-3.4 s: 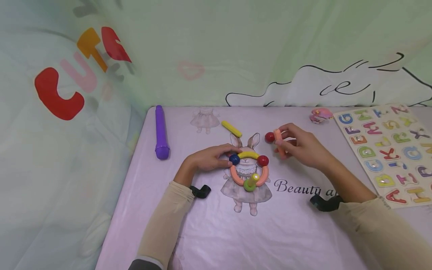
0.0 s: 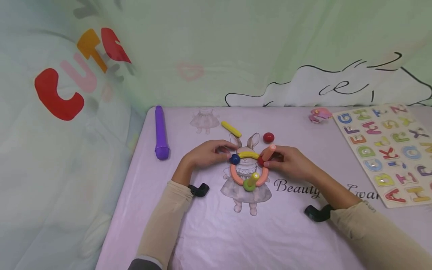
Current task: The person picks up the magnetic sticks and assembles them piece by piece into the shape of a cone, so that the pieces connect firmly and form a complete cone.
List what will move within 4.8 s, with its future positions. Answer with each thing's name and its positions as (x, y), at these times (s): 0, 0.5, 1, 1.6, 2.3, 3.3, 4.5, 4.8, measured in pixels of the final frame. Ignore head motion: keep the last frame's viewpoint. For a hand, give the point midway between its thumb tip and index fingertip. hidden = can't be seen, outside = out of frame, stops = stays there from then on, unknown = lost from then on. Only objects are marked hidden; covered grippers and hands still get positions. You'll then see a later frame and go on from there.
yellow straight magnetic stick: (232, 129) (232, 129) (231, 129) (231, 130) (232, 131) (227, 142) (237, 148) (237, 150)
left hand: (243, 151) (239, 129) (240, 127) (238, 131) (237, 135) (239, 148) (247, 155) (247, 157)

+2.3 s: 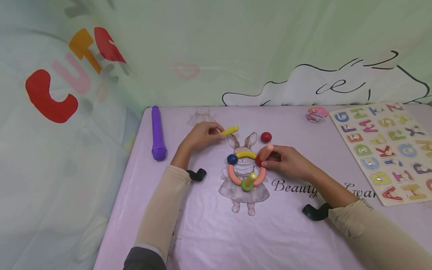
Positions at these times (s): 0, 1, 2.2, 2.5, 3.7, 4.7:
pink straight magnetic stick: (266, 152) (266, 152) (266, 152) (265, 151) (257, 155) (259, 154)
yellow straight magnetic stick: (229, 131) (225, 143) (234, 148) (235, 150) (237, 155) (233, 153)
left hand: (234, 135) (236, 148) (244, 155) (245, 157) (244, 163) (242, 162)

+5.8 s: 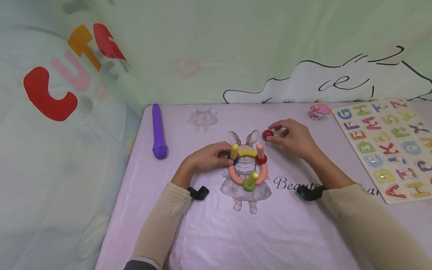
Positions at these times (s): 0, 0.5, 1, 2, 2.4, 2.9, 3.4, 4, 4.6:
red magnetic ball: (268, 135) (268, 134) (268, 135) (266, 136) (264, 130) (254, 134) (246, 140) stops
right hand: (278, 134) (276, 135) (276, 135) (274, 136) (272, 129) (262, 133) (255, 141) (253, 144) (261, 149)

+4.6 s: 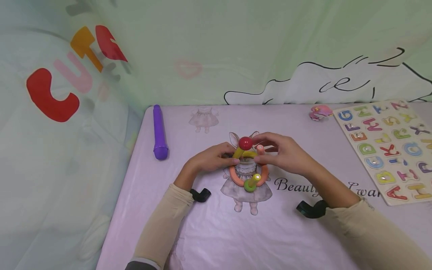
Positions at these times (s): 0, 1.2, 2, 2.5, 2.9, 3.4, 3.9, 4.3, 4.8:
yellow straight magnetic stick: (238, 154) (239, 154) (241, 153) (241, 155) (241, 155) (241, 156) (239, 159) (239, 162) (242, 164)
red magnetic ball: (246, 143) (247, 144) (251, 144) (248, 143) (248, 143) (248, 144) (245, 146) (246, 149) (250, 152)
left hand: (249, 161) (249, 161) (250, 162) (249, 165) (249, 166) (248, 166) (247, 169) (247, 172) (249, 173)
right hand: (262, 150) (263, 154) (262, 154) (266, 144) (273, 153) (273, 177) (270, 171) (268, 170) (266, 169)

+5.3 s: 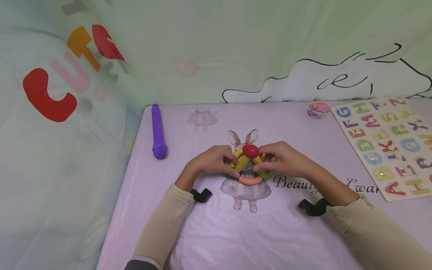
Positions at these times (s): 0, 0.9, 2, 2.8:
yellow straight magnetic stick: (242, 163) (243, 154) (243, 153) (244, 148)
red magnetic ball: (251, 151) (253, 142) (253, 140) (254, 136)
magnetic stick-and-ball ring base: (250, 167) (249, 160) (249, 158) (250, 154)
left hand: (249, 172) (249, 156) (250, 156) (249, 151)
right hand: (263, 166) (272, 164) (273, 160) (274, 157)

